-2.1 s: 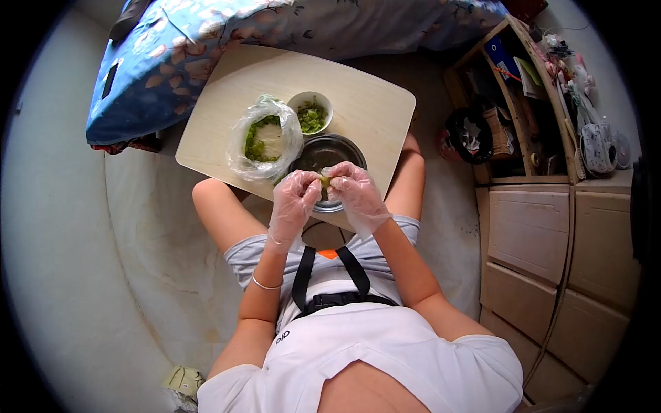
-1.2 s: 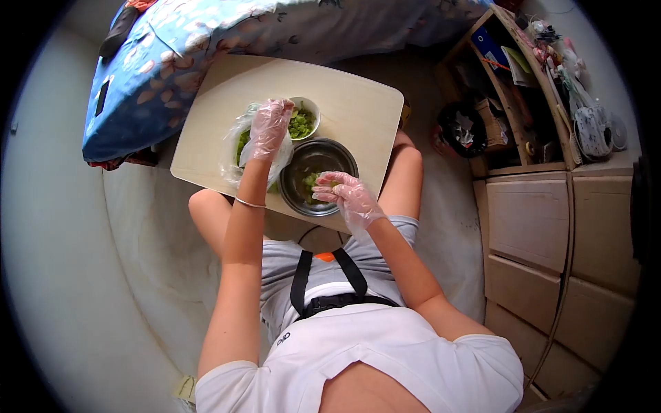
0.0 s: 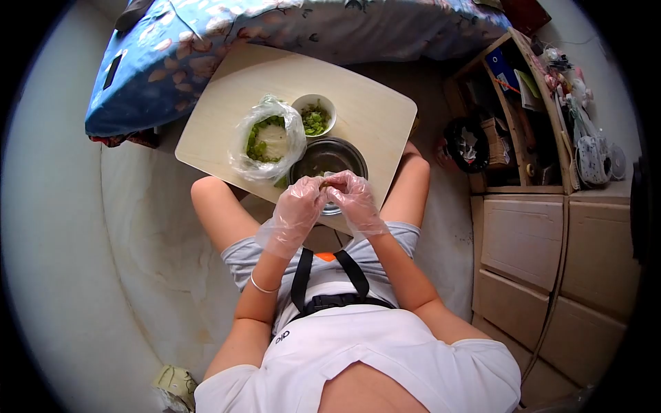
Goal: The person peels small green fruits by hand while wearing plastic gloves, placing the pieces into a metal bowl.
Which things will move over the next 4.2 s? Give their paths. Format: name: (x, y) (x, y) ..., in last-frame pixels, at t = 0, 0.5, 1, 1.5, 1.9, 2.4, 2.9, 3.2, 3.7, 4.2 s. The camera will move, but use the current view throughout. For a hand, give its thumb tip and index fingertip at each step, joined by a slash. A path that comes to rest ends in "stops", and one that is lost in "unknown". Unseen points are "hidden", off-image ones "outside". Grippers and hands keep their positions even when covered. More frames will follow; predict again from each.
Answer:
left hand: (326, 191)/(323, 181) (328, 192)/(324, 182) (318, 187)/(323, 186) (318, 183)/(323, 188) (316, 183)/(323, 186) (318, 187)/(323, 188) (320, 183)/(318, 180) (320, 184)/(321, 182) (321, 184)/(321, 182) (315, 181)/(319, 178)

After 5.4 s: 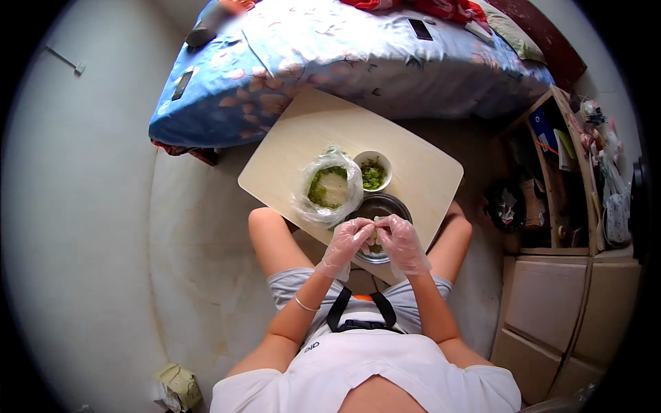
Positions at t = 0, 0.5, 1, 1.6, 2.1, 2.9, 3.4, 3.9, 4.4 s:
small green grape: hidden hidden hidden hidden hidden (349, 206) (369, 214) (371, 226) hidden
left hand: (371, 225)/(375, 227) (375, 227)/(378, 226) (373, 226)/(375, 226) (366, 228)/(370, 227) (323, 189)/(322, 189) (342, 208)/(349, 197) (365, 221)/(367, 208) (369, 230)/(368, 224) (370, 234)/(370, 229)
right hand: (380, 230)/(380, 225) (388, 232)/(385, 227) (395, 230)/(392, 227) (376, 172)/(374, 165) (386, 195)/(382, 189) (369, 209)/(364, 202) (373, 220)/(369, 210) (373, 232)/(373, 222) (373, 236)/(373, 226)

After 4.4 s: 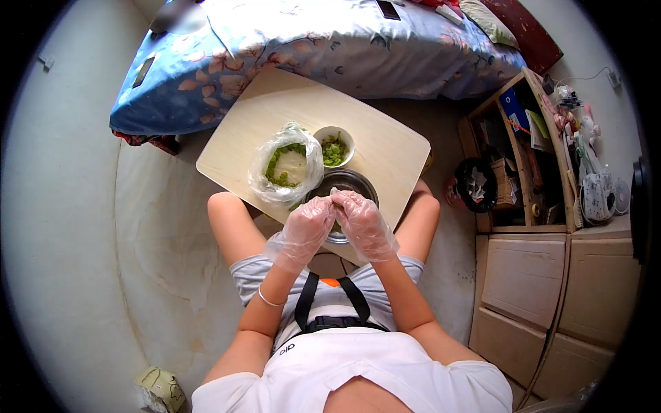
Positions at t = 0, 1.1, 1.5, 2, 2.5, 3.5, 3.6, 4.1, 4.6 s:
small green grape: hidden (344, 198) (336, 200) (338, 203) stops
left hand: (331, 209)/(331, 204) (319, 201)/(327, 199) (322, 202)/(323, 193) (334, 208)/(331, 200) (329, 207)/(327, 202) (327, 205)/(332, 208) (327, 205)/(331, 208) (323, 202)/(327, 205) (318, 200)/(323, 203)
right hand: (335, 211)/(334, 199) (352, 199)/(344, 190) (344, 204)/(337, 192) (338, 209)/(338, 199) (336, 212)/(335, 201) (344, 208)/(342, 204) (344, 206)/(342, 201) (347, 205)/(344, 199) (347, 200)/(341, 198)

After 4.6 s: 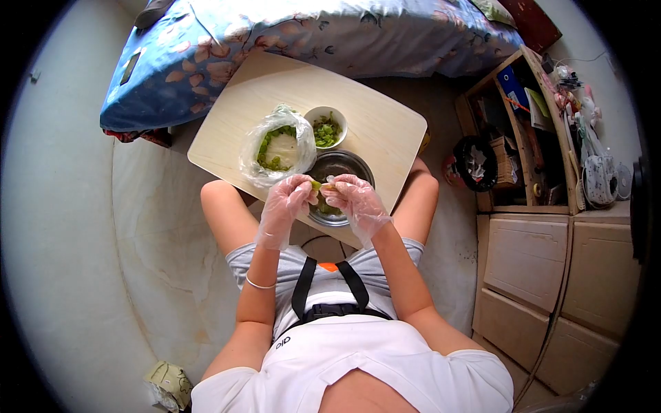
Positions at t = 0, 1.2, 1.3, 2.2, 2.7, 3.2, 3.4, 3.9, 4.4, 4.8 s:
small green grape: (329, 188) (333, 191) (333, 190) (339, 192) (342, 193) (344, 194) (337, 194) (334, 195) stops
left hand: (309, 183)/(315, 186) (322, 190)/(323, 189) (324, 191)/(326, 189) (312, 167)/(314, 164) (324, 116)/(322, 116) (334, 191)/(334, 183) (330, 198)/(332, 190) (333, 201)/(333, 189) (332, 200)/(331, 190) (325, 198)/(331, 194)
right hand: (340, 182)/(333, 180) (338, 186)/(333, 184) (337, 184)/(332, 182) (341, 188)/(334, 183) (347, 198)/(339, 187) (345, 192)/(334, 186) (340, 191)/(331, 187) (337, 196)/(331, 190) stops

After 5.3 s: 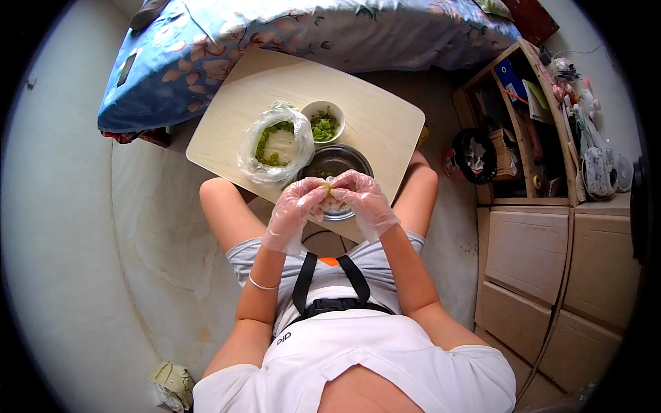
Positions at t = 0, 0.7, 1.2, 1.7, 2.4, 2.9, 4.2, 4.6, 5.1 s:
left hand: (323, 189)/(330, 188) (321, 183)/(325, 174) (322, 186)/(328, 176) (314, 178)/(326, 177) (321, 196)/(325, 190) (269, 159)/(269, 155) (311, 189)/(316, 184) (316, 193)/(319, 189) (319, 194)/(317, 191)
right hand: (334, 192)/(333, 187) (329, 190)/(328, 181) (336, 185)/(334, 180) (341, 183)/(336, 179) (336, 123)/(333, 115) (322, 127)/(324, 126) (318, 194)/(312, 181) (321, 194)/(317, 181) (323, 195)/(318, 181)

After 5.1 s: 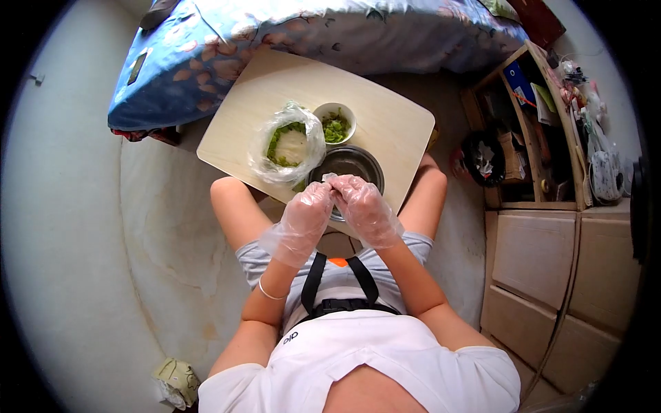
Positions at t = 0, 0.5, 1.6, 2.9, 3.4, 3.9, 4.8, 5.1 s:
small green grape: hidden hidden (336, 183) (338, 189) (338, 187) (351, 186) (343, 191) (341, 191)
left hand: (331, 195)/(329, 191) (330, 197)/(328, 190) (319, 184)/(327, 182) (333, 193)/(332, 184) (325, 190)/(324, 182) (323, 187)/(324, 180) (335, 194)/(337, 187) (335, 195)/(337, 187)
right hand: (334, 195)/(330, 181) (334, 194)/(329, 182) (337, 190)/(332, 175) (336, 196)/(336, 182) (340, 195)/(335, 180) (361, 187)/(349, 175) (350, 187)/(346, 184) (346, 187)/(343, 184)

